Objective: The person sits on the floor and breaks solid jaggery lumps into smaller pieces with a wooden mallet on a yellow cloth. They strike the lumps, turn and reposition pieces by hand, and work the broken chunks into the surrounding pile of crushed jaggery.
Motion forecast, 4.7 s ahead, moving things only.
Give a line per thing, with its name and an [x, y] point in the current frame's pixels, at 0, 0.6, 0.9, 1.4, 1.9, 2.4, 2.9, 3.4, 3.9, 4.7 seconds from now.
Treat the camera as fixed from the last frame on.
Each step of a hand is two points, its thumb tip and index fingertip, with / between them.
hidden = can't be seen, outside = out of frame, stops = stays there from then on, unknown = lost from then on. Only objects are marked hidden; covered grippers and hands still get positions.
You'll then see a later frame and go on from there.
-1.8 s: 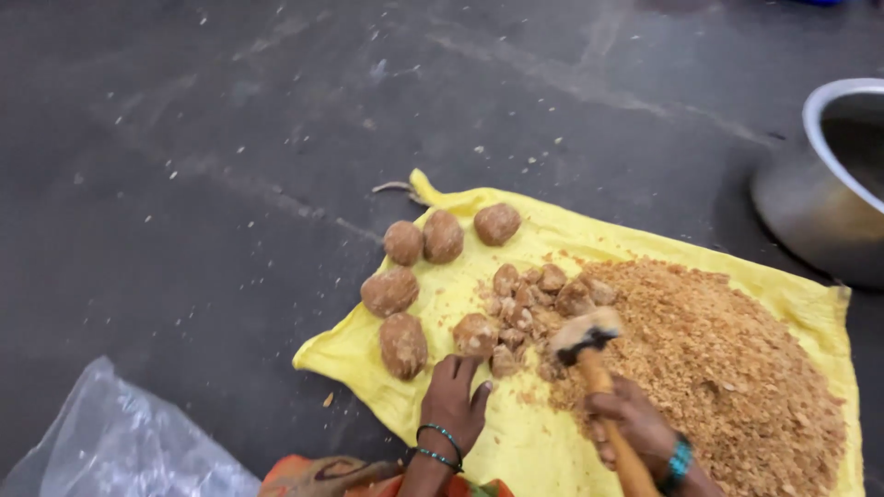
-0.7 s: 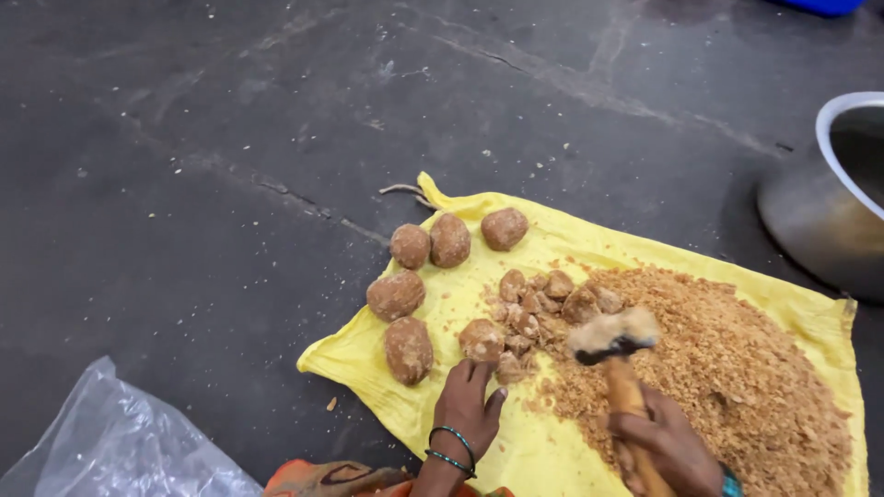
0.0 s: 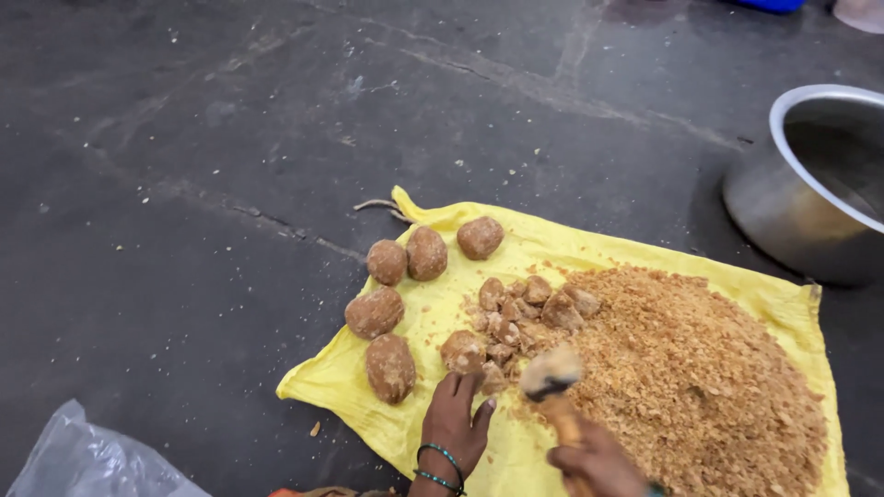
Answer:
wooden-handled mallet: [559, 406] [503, 413] [488, 397] [482, 394] stops
pile of crushed jaggery: [685, 377] [694, 391] [696, 391] [689, 380] [690, 377] [688, 375] [701, 372] [711, 384] [702, 378] [706, 379]
broken jaggery chunks: [526, 311] [526, 311] [526, 311] [526, 311] [526, 311] [524, 320] [478, 308] stops
left hand: [492, 403]/[481, 378] [530, 448]/[520, 418] [516, 419]/[498, 392] [510, 415]/[496, 392] [508, 416]/[496, 387] [508, 412]/[492, 395] [504, 414]/[488, 392] [507, 419]/[490, 392] [508, 412]/[490, 392] [509, 411]/[491, 392]
right hand: [552, 452]/[560, 433] [610, 409]/[611, 398] [617, 422]/[619, 386] [541, 385]/[557, 348] [656, 439]/[653, 417] [542, 310]/[567, 304] [582, 299]/[580, 282] [652, 303]/[659, 300] [663, 305]/[676, 294] [601, 431]/[593, 415]

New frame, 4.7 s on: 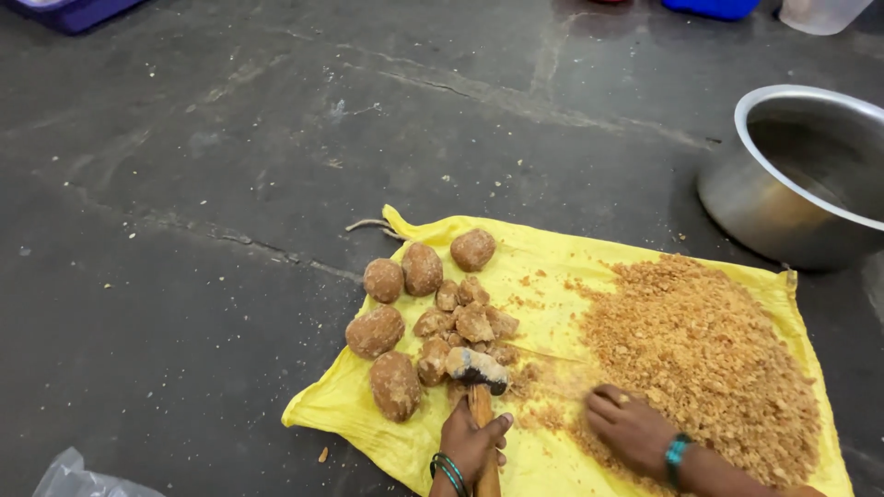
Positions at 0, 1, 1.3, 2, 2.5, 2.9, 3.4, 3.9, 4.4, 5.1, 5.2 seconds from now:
wooden-handled mallet: [479, 402] [481, 407] [485, 407] [486, 408] [481, 404] [483, 398] [482, 402] [487, 407] [522, 388] [620, 434] [619, 430]
left hand: [509, 417]/[489, 399] [509, 423]/[489, 412] [514, 419]/[492, 407] [520, 420]/[484, 398] [513, 429]/[479, 395] [509, 430]/[487, 407] [512, 434]/[491, 411] [524, 445]/[492, 408] [551, 439]/[506, 384] [629, 485]/[559, 425] [560, 449]/[504, 409]
right hand: [601, 427]/[592, 412] [649, 438]/[655, 433] [555, 450]/[532, 427] [686, 409]/[649, 376] [763, 351]/[764, 338] [789, 340]/[779, 325] [731, 354]/[729, 351] [608, 369]/[608, 355] [590, 371]/[581, 392] [598, 394]/[595, 403] [599, 384]/[599, 395]

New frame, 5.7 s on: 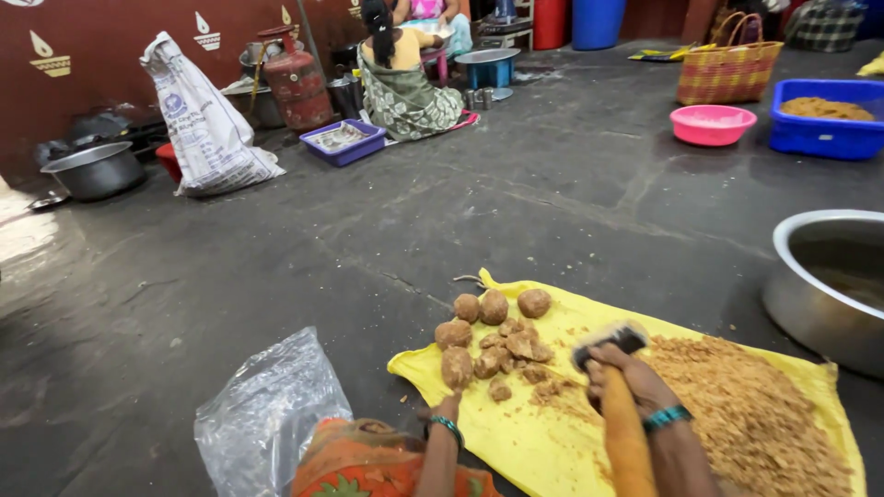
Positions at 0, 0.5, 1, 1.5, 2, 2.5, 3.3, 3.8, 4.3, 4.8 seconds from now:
wooden-handled mallet: [617, 391] [640, 406] [632, 405] [612, 371] [611, 345] [593, 366] [593, 389] [600, 372] [582, 364] [591, 369]
left hand: [465, 396]/[430, 411] [460, 387]/[458, 383] [408, 396]/[404, 394] [527, 393]/[524, 385] [455, 373]/[443, 363] [462, 358]/[453, 353] [448, 364]/[439, 360] stops
right hand: [596, 351]/[595, 361] [628, 383]/[626, 394] [619, 398]/[615, 406] [604, 361]/[601, 374] [597, 343]/[596, 350] [584, 361]/[584, 373] [577, 386]/[582, 392] [589, 370]/[593, 382] [564, 361]/[570, 371] [577, 364]/[581, 376]

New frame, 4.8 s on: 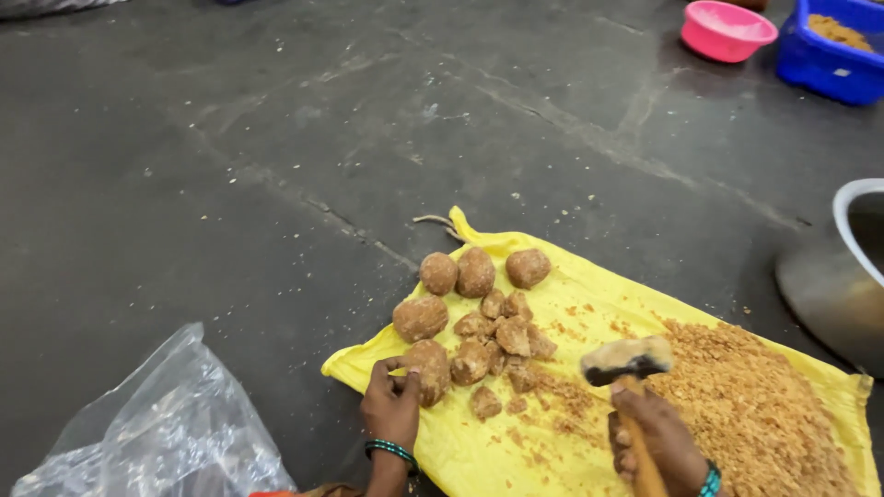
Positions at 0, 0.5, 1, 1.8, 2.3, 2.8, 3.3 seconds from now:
wooden-handled mallet: [628, 395] [636, 411] [605, 438] [578, 413] [578, 417] [580, 415] [544, 431]
left hand: [415, 370]/[402, 365] [430, 373]/[415, 367] [400, 395]/[347, 390] [401, 404]/[349, 403] [407, 394]/[354, 391] stops
right hand: [611, 388]/[610, 400] [609, 400]/[615, 416] [602, 423]/[598, 431] [559, 408]/[557, 405] [555, 408]/[555, 407] [565, 412]/[561, 413] [534, 434]/[538, 429]

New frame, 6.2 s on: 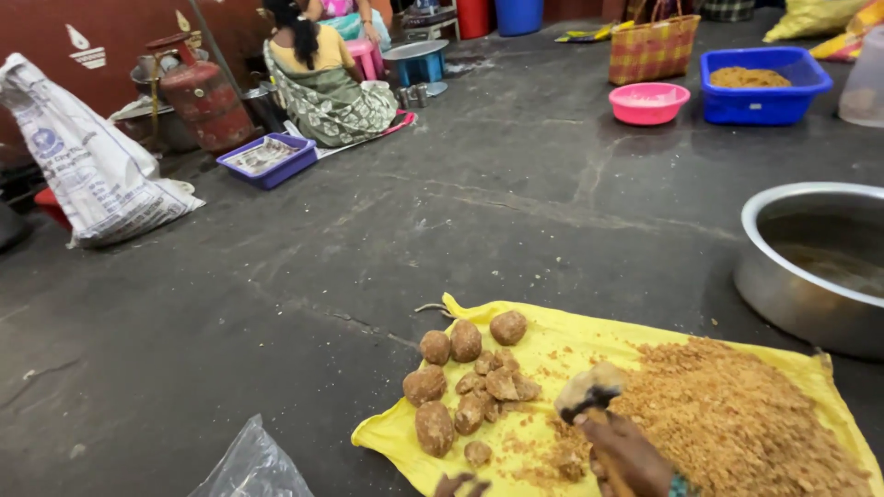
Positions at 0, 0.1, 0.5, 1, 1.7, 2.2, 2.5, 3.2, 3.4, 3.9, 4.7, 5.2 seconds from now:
wooden-handled mallet: [595, 421] [579, 453] [605, 435] [630, 433] [605, 458] [627, 450] [595, 469] [611, 469] [598, 483] outside [662, 470] [645, 452]
right hand: [582, 423]/[583, 427] [575, 442]/[570, 444] [588, 430]/[592, 441] [607, 425]/[613, 443] [589, 453]/[604, 467] [610, 432]/[614, 447] [577, 470]/[579, 469] [595, 458]/[594, 465] [581, 484]/[586, 479] [614, 496]/outside [641, 466]/[650, 482] [620, 448]/[625, 455]

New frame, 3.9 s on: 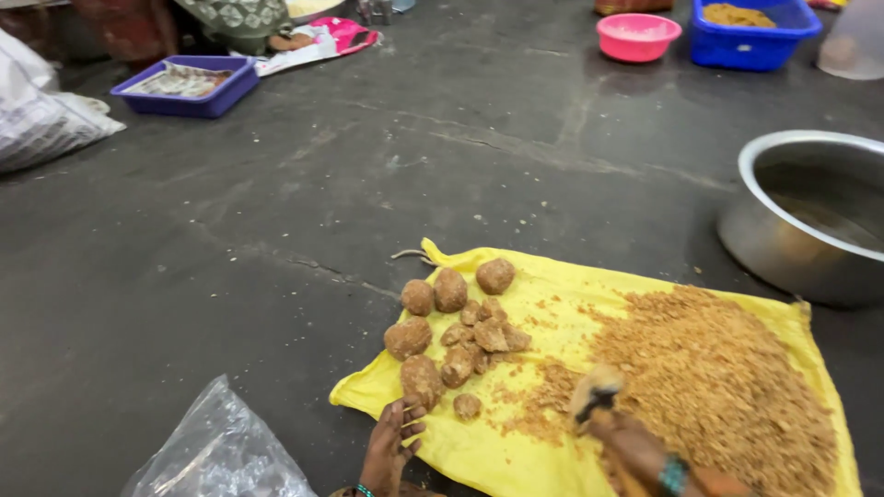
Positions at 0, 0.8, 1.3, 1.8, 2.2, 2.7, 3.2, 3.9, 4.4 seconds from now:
wooden-handled mallet: [604, 424] [630, 397] [620, 383] [630, 392] [623, 399] [630, 390] [629, 384] [582, 400] [689, 388]
left hand: [396, 403]/[414, 400] [401, 403]/[419, 402] [392, 399]/[410, 398] [395, 401]/[412, 398] [397, 403]/[416, 403] [398, 405]/[417, 402] [399, 402]/[419, 399] [395, 402]/[415, 399] [488, 425]/[460, 400]
right hand: [588, 424]/[599, 430] [613, 395]/[619, 408] [597, 382]/[599, 387] [601, 385]/[607, 392] [602, 398]/[608, 406] [605, 385]/[606, 386] [604, 374]/[612, 384] [560, 380]/[559, 382] [666, 371]/[653, 376]

